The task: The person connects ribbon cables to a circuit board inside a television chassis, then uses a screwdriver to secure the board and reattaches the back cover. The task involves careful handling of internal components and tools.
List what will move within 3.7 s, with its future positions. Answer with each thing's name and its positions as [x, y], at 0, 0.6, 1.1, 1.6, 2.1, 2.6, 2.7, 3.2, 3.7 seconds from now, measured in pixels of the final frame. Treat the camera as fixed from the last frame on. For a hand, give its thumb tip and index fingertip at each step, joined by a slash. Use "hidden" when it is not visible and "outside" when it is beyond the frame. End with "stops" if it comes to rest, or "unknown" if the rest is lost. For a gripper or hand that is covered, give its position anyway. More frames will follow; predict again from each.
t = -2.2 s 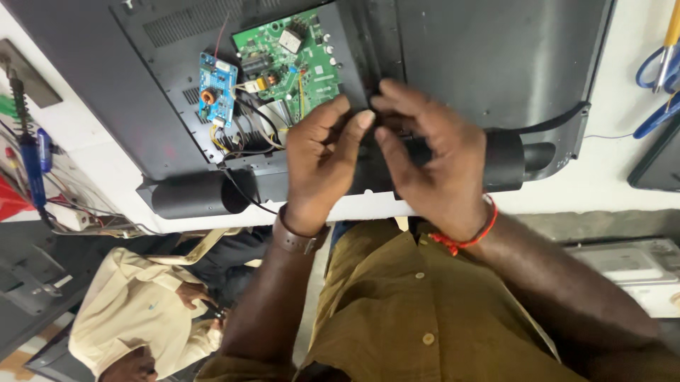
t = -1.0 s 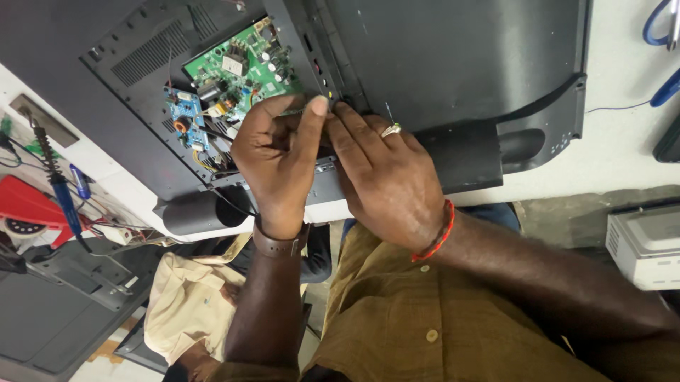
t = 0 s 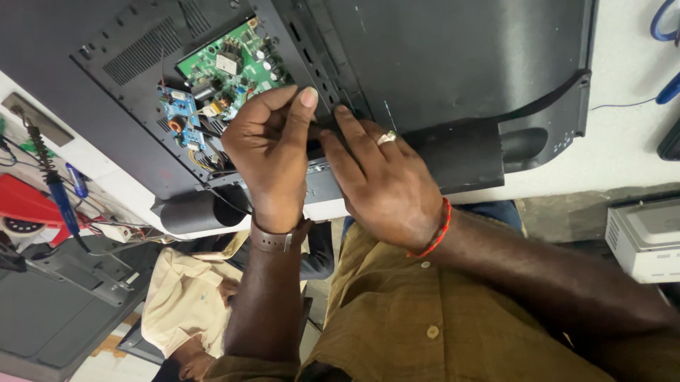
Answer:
black plastic port cover strip: [308, 58] [308, 63] [306, 64] [329, 100] [354, 74] [335, 64] [320, 70] [313, 73] [328, 85]
left hand: [309, 100]/[300, 94] [310, 95]/[300, 94] [305, 93]/[298, 92] [284, 92]/[305, 102] [327, 148]/[309, 131] [353, 173]/[320, 148] [355, 172]/[324, 142] [348, 166]/[315, 131] [371, 162]/[332, 130]
right hand: [346, 166]/[330, 129] [348, 167]/[328, 129] [341, 166]/[325, 129] [374, 117]/[356, 67] [350, 123]/[358, 83] [343, 110]/[343, 84] [332, 117]/[329, 95] [339, 137]/[322, 109] [375, 134]/[325, 29]

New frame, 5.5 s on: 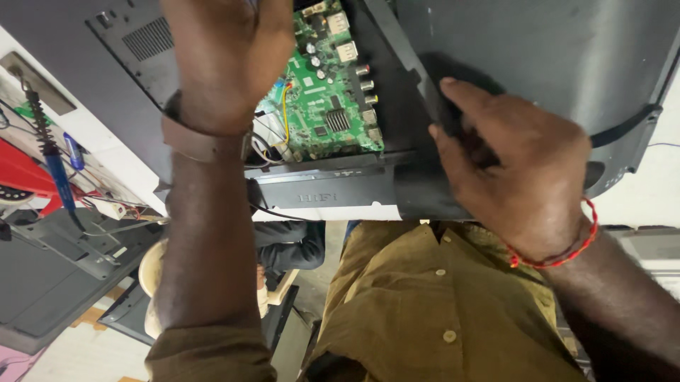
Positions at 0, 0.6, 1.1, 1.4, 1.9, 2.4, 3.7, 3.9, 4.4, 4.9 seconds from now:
black plastic port cover strip: [406, 55] [374, 60] [365, 56] [370, 57] [369, 72] [360, 78] [349, 81] [343, 78] [350, 78] [363, 77]
left hand: outside [350, 7]/outside [347, 15]/outside [348, 10]/outside [344, 22]/outside [335, 31]/[304, 7] [324, 30]/[292, 18] [321, 27]/[291, 13] [324, 27]/[295, 15] [333, 15]/[314, 11]
right hand: [438, 131]/[451, 87] [393, 162]/[397, 91] [392, 180]/[395, 107] [394, 169]/[395, 103] [411, 155]/[387, 53] [410, 151]/[377, 50] [401, 147]/[351, 29] [396, 142]/[347, 20] [393, 146]/outside [399, 147]/outside

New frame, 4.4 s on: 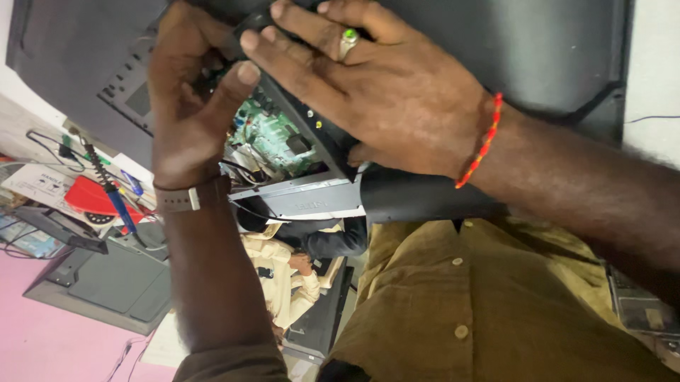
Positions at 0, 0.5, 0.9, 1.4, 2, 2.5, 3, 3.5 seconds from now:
black plastic port cover strip: [293, 104] [306, 101] [319, 103] [318, 105] [304, 95] [302, 93] [311, 98] [313, 101]
left hand: [258, 64]/[234, 59] [263, 53]/[251, 51] [294, 71]/[253, 63] [281, 67]/[254, 60] [260, 63]/[238, 45] [260, 48]/[242, 39] [283, 47]/[255, 71] [308, 79]/[246, 82]
right hand: [359, 156]/[257, 42] [365, 156]/[274, 9] [383, 149]/[281, 15] [381, 154]/[283, 27] [377, 154]/[290, 49] [362, 115]/[288, 39] [355, 96]/[304, 50] [345, 101]/[307, 51]

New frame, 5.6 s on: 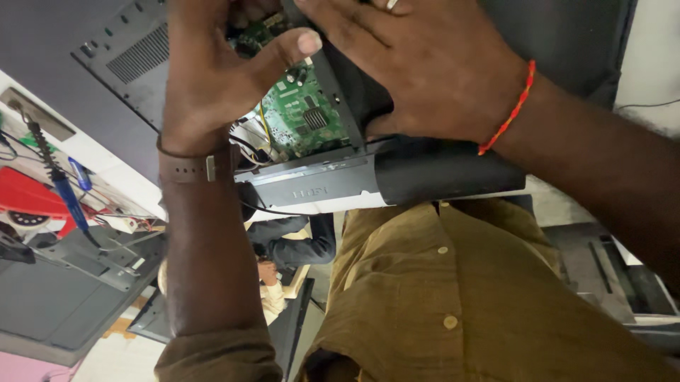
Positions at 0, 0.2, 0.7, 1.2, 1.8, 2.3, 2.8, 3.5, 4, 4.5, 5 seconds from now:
black plastic port cover strip: [329, 80] [325, 69] [328, 63] [327, 59] [333, 69] [371, 49] [374, 23] [375, 29] stops
green and yellow screwdriver: hidden hidden hidden outside outside outside outside outside [368, 232] [362, 216] [337, 207]
left hand: [316, 37]/[276, 5] [304, 27]/[261, 20] [288, 15]/[253, 20] [286, 13]/[262, 20] unknown

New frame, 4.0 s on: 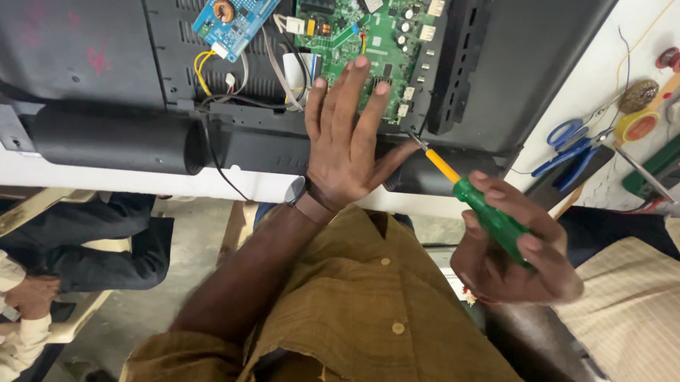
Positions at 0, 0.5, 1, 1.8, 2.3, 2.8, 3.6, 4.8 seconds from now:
green and yellow screwdriver: [473, 198] [465, 183] [451, 170] [441, 163] [442, 157] [548, 21] [532, 20] outside
left hand: [414, 144]/[376, 85] [412, 132]/[381, 76] [408, 129]/[379, 73] [404, 123]/[379, 71] [406, 124]/[380, 73] [409, 124]/[382, 75] stops
right hand: [462, 218]/[522, 234] [462, 198]/[515, 208] [441, 194]/[478, 185] [432, 188]/[463, 161] [446, 173]/[474, 158] [573, 38]/[610, 10] [544, 37]/outside [520, 11]/outside

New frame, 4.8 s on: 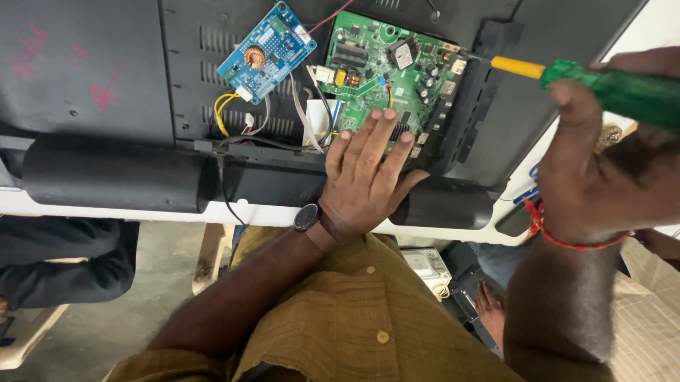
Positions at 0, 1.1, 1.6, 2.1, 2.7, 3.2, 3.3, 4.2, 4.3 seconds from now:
black plastic port cover strip: [480, 98] [480, 98] [480, 98] [480, 98] [480, 98] [479, 88] [484, 89] [467, 99] [462, 93]
green and yellow screwdriver: [568, 77] [555, 89] [557, 85] [639, 131] [569, 160] stops
left hand: [419, 169]/[407, 133] [421, 167]/[406, 132] [421, 166]/[403, 130] [426, 173]/[410, 130] [505, 99]/[528, 53] [518, 32]/[505, 35] [525, 33]/[512, 35] [530, 47]/[534, 19] [517, 42]/[523, 9]
right hand: [548, 97]/[619, 73] [537, 121]/[648, 66] [565, 118]/[630, 67] [625, 175]/[665, 172] [562, 152]/[580, 141] [479, 136]/[518, 112] [474, 145]/[514, 115] [479, 173]/[520, 97] [476, 166]/[518, 93]

